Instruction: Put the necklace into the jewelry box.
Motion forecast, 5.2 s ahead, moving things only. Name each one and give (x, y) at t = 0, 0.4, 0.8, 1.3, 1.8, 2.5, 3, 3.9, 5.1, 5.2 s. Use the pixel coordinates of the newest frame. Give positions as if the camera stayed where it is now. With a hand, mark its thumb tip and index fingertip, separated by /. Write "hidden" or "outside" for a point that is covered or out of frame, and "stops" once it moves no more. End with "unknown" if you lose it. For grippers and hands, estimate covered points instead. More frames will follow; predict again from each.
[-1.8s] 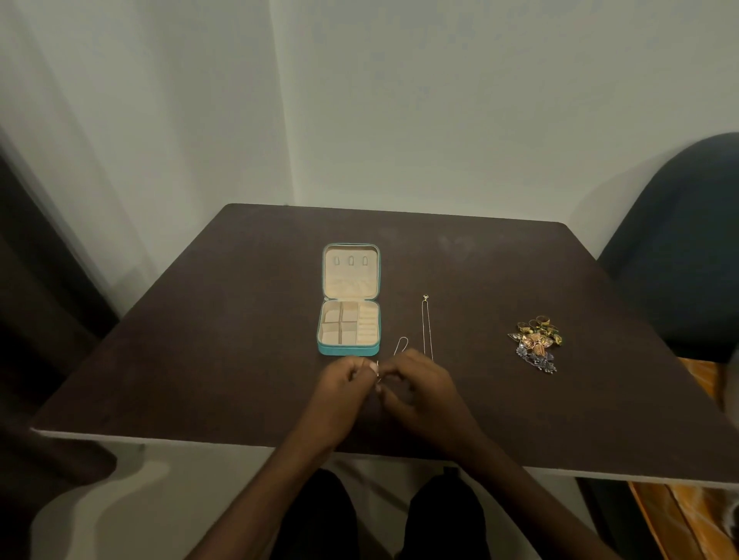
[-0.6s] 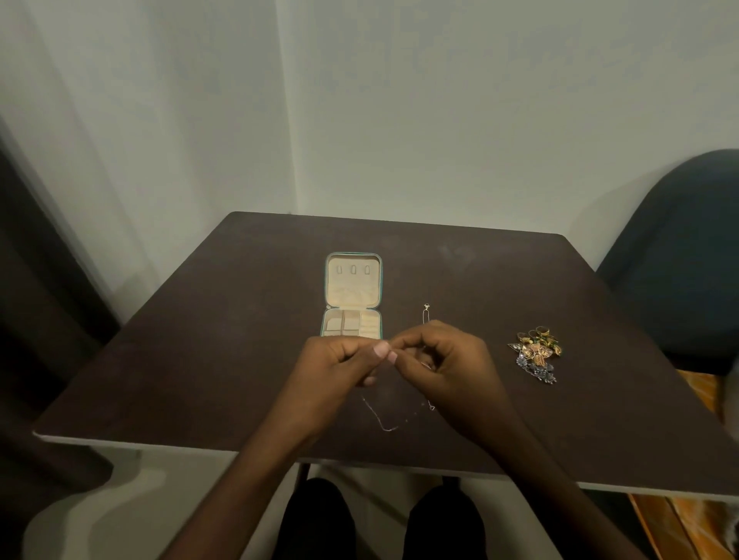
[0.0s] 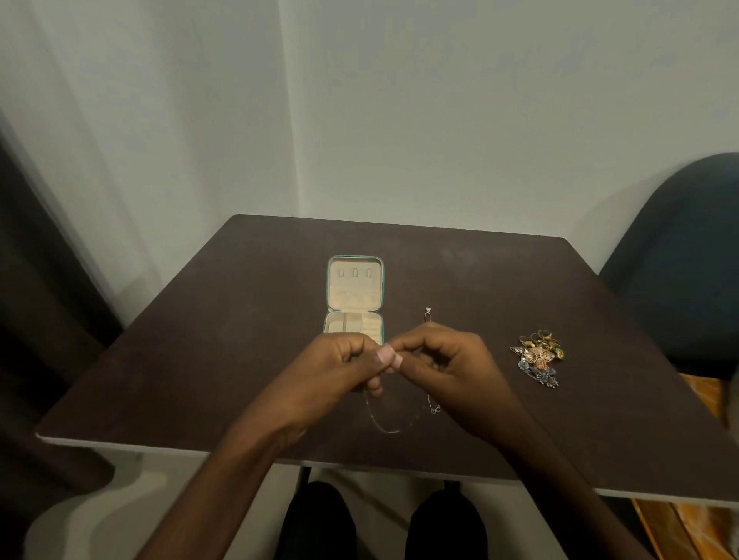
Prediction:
thin silver chain necklace: (381, 413) (371, 404) (351, 330) (384, 384) (394, 386) (395, 378) (394, 348) (396, 348) (401, 354) (404, 358)
left hand: (397, 347)/(399, 370) (389, 333)/(384, 356) (318, 249)/(328, 260) (382, 318)/(403, 327) (400, 339)/(413, 354) (395, 331)/(399, 358) (369, 307)/(374, 327) (395, 351)/(402, 328) (399, 351)/(409, 370) (401, 359)/(410, 378)
right hand: (388, 357)/(379, 348) (399, 349)/(391, 343) (397, 364)/(391, 361) (388, 357)/(375, 346) (403, 336)/(391, 324) (403, 368)/(402, 377) (401, 368)/(411, 369) (400, 346)/(402, 342) (395, 361)/(393, 365) (391, 362)/(394, 365)

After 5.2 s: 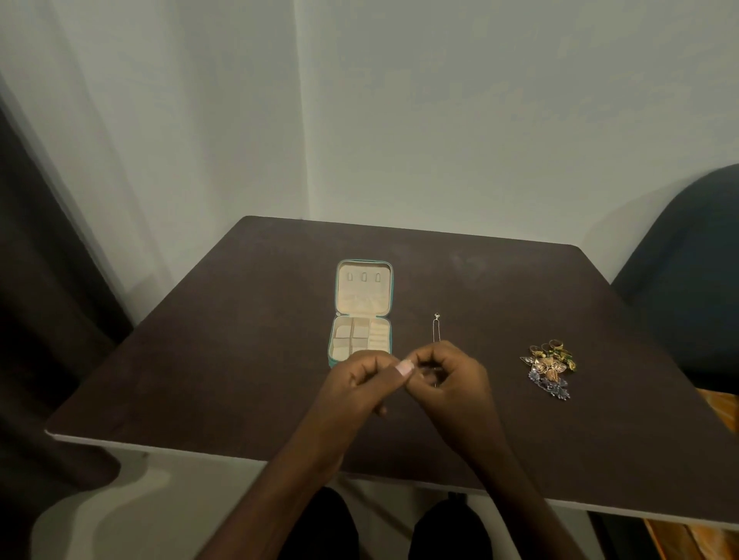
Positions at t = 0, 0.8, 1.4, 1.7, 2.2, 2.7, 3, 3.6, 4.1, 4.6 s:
thin silver chain necklace: (413, 366) (359, 309) (350, 285) stops
left hand: (411, 368)/(419, 387) (356, 308)/(364, 311) (354, 304)/(342, 288) (366, 305)/(347, 277) (369, 309)/(345, 283) (373, 321)/(350, 299) (371, 317)/(350, 294) (369, 320)/(351, 295) (369, 321)/(349, 291) (368, 312)/(349, 285)
right hand: (400, 370)/(403, 373) (360, 303)/(360, 310) (347, 269)/(352, 270) (346, 270)/(355, 268) (361, 279)/(365, 274) (362, 261)/(364, 253) (362, 266)/(367, 258) (367, 276)/(378, 272) (380, 286)/(390, 278) (403, 301)/(414, 295)

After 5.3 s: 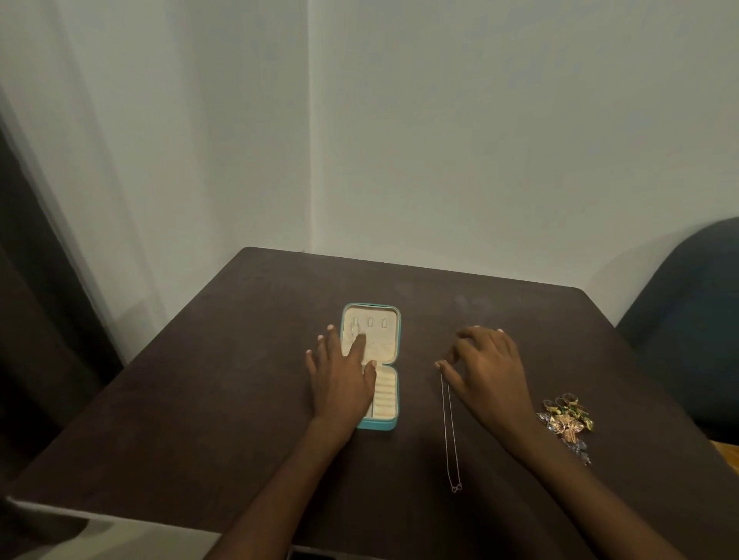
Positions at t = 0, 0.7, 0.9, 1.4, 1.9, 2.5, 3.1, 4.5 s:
left hand: (372, 358)/(358, 328) (373, 357)/(354, 327) (373, 359)/(354, 333) (372, 358)/(353, 333) (374, 358)/(354, 339) (373, 367)/(360, 359) (376, 377)/(365, 369) (450, 427)/(458, 406)
right hand: (443, 370)/(456, 367) (441, 378)/(454, 372) (441, 380)/(453, 376) (441, 385)/(455, 381) (443, 390)/(457, 384) (462, 392)/(474, 400) (466, 411)/(478, 416) (472, 454)/(473, 459)

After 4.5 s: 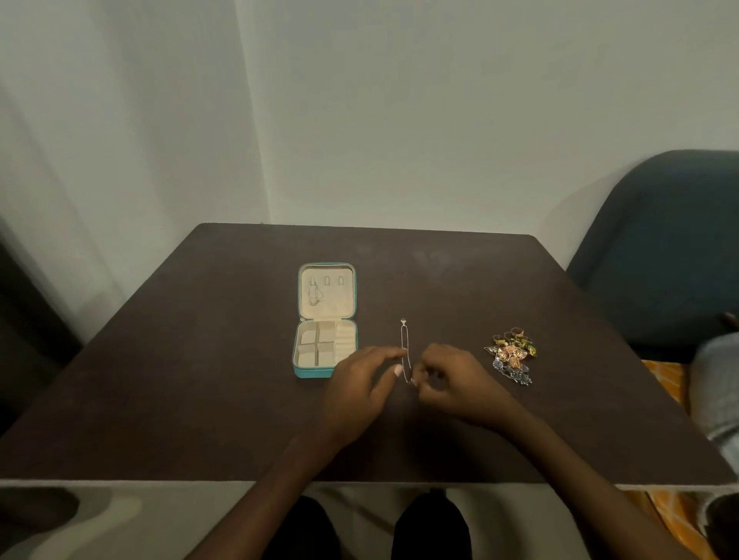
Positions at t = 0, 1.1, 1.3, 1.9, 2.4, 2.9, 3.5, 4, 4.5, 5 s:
silver necklace with small pendant: (408, 365) (398, 356) (407, 353) (404, 357) (373, 292) (374, 290) (379, 279) (364, 291) (387, 347) (403, 341)
left hand: (398, 363)/(405, 344) (395, 297)/(408, 305) (380, 288)/(394, 294) (401, 284)/(413, 303) (351, 196)/(366, 217) (357, 189)/(375, 212) (341, 179)/(363, 194) (330, 192)/(351, 191) (407, 280)/(428, 299) (409, 284)/(425, 320)
right hand: (419, 384)/(420, 387) (411, 290)/(414, 308) (407, 290)/(405, 300) (405, 275)/(394, 286) (390, 330)/(377, 335) (393, 331)/(382, 335) (431, 348)/(414, 341) (412, 342)/(402, 332) (403, 328)/(389, 326) (423, 295)/(410, 287)

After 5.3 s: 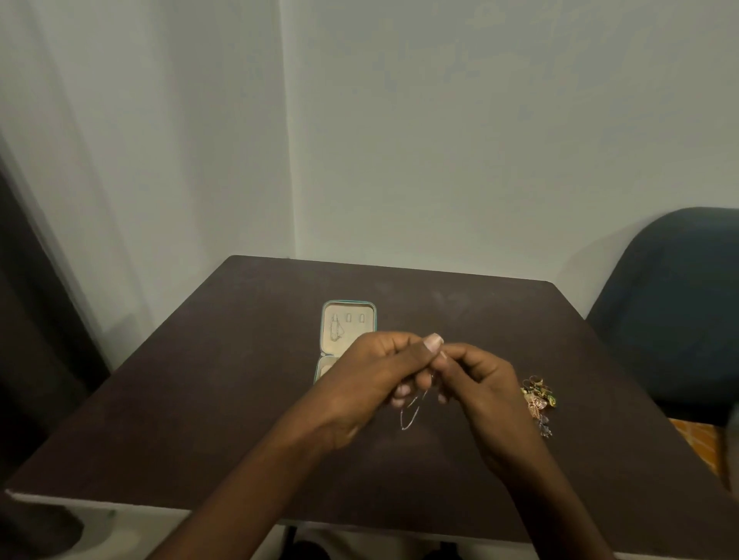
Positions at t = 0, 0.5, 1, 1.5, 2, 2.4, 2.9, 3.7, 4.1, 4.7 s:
silver necklace with small pendant: (413, 404) (424, 392) (426, 383) (434, 363) (428, 375) (433, 387) (420, 396) (419, 383) (411, 349) (397, 328)
left hand: (442, 338)/(449, 368) (429, 342)/(433, 371) (434, 333)/(436, 367) (404, 321)/(413, 334) (424, 352)/(445, 342) (441, 372)/(443, 387) (429, 364)/(441, 381) (413, 365)/(428, 384) (394, 323)/(402, 332) (369, 314)/(404, 317)
right hand: (431, 353)/(420, 363) (421, 378)/(412, 389) (416, 393)/(416, 398) (470, 386)/(465, 366) (428, 387)/(436, 373) (445, 375)/(441, 364) (419, 395)/(409, 371) (417, 386)/(407, 391) (416, 356)/(410, 349) (401, 329)/(401, 312)

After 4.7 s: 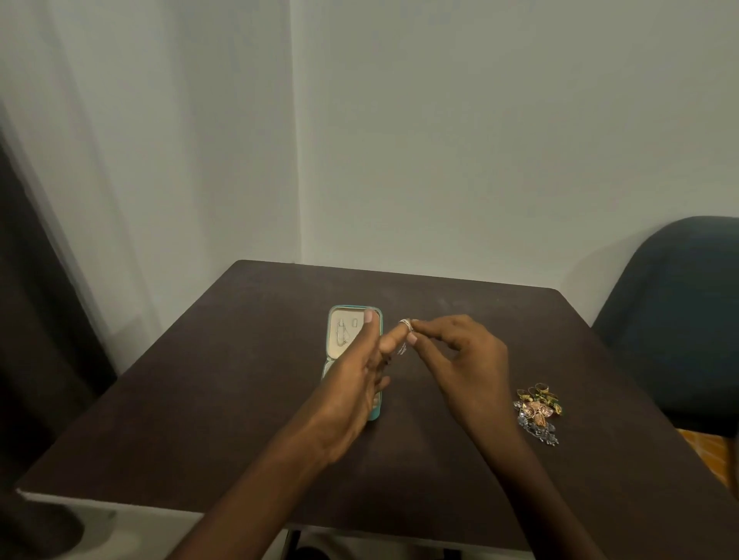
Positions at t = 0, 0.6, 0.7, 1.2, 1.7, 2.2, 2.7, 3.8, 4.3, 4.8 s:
silver necklace with small pendant: (405, 334) (396, 317) (394, 315) (360, 325) (354, 332) stops
left hand: (379, 320)/(413, 323) (379, 308)/(407, 318) (369, 316)/(396, 320) (344, 335)/(345, 318) (366, 361)/(343, 341) (369, 364)/(346, 338) (370, 364)/(346, 343) (368, 367)/(347, 340) (368, 368)/(348, 343) (370, 368)/(348, 346)
right hand: (409, 335)/(410, 318) (400, 305)/(396, 312) (398, 299)/(396, 306) (363, 311)/(364, 314) (355, 319)/(360, 317) (357, 315)/(364, 312) (366, 324)/(367, 314) (359, 329)/(369, 325) (361, 321)/(369, 321) (362, 319)/(369, 308)

